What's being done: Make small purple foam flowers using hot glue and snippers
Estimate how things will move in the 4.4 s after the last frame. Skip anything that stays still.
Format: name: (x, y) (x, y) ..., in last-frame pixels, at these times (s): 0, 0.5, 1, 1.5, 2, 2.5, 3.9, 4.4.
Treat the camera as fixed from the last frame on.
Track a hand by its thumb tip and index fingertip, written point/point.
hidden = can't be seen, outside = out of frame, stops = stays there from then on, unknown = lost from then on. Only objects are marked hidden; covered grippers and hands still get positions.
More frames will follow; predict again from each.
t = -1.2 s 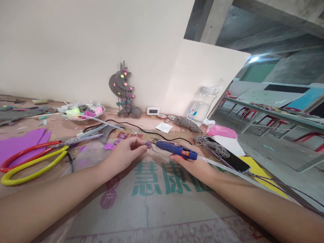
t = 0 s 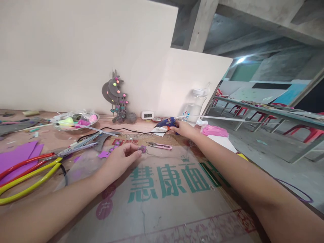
left hand: (143, 152)/(140, 154) (142, 151)/(140, 153) (142, 151)/(141, 153) (144, 154)/(143, 156) (144, 155)/(143, 157) (144, 155)/(143, 158) (144, 155)/(143, 157) (145, 153)/(146, 157)
right hand: (170, 127)/(174, 126) (151, 146)/(150, 134) (150, 156)/(149, 141) (152, 152)/(152, 153) (150, 155)/(150, 146) (150, 153)/(151, 152) (152, 151)/(151, 152) (152, 151)/(150, 155)

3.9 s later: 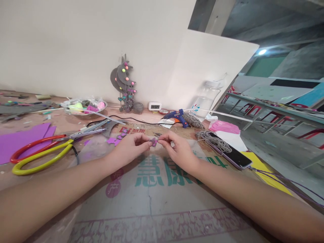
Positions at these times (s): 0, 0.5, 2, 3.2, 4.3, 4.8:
left hand: (153, 144)/(151, 146) (154, 142)/(154, 146) (152, 143)/(153, 149) (153, 146)/(158, 149) (152, 144)/(154, 149) (152, 143)/(154, 146)
right hand: (161, 141)/(159, 142) (160, 141)/(158, 144) (161, 142)/(157, 139) (160, 142)/(157, 143) (158, 144)/(153, 141) (155, 145)/(154, 145)

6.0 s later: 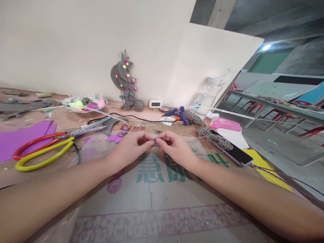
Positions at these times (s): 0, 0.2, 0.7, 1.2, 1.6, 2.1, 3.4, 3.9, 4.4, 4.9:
small purple foam flower with string: (156, 142) (156, 141) (153, 136) (146, 128) (146, 127) (148, 130) (149, 134) (149, 133) (153, 136) (152, 135)
left hand: (153, 143)/(155, 145) (154, 143)/(155, 145) (152, 137)/(151, 140) (147, 129)/(145, 133) (147, 127)/(145, 132) (150, 131)/(146, 134) (150, 134)/(148, 138) (149, 134)/(148, 137) (151, 138)/(151, 140) (151, 136)/(150, 139)
right hand: (157, 140)/(158, 144) (159, 137)/(157, 142) (155, 143)/(155, 142) (159, 145)/(156, 149) (158, 164)/(154, 164) (155, 159)/(159, 158) unknown

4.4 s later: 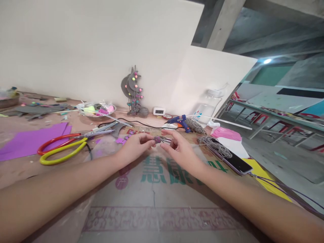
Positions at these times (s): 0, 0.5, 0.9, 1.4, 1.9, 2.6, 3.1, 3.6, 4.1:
right hand: (163, 143)/(162, 131) (159, 142)/(157, 141) (177, 123)/(177, 124) (159, 142)/(157, 139) (159, 143)/(159, 146) (159, 144)/(159, 147) (164, 138)/(161, 141) (159, 148)/(159, 155) (167, 135)/(163, 137)

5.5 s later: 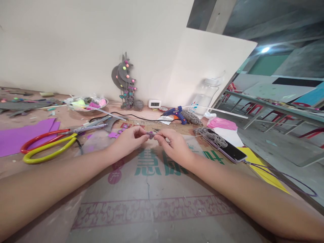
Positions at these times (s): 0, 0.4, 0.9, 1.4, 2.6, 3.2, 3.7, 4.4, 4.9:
blue hot glue gun: (175, 112) (175, 112) (175, 112) (175, 112) (178, 120) (175, 134) (174, 137) stops
right hand: (156, 137)/(156, 143) (159, 133)/(157, 138) (167, 129)/(166, 127) (181, 120)/(184, 115) (172, 128)/(172, 127) (171, 139)/(173, 141) (169, 143)/(169, 138) stops

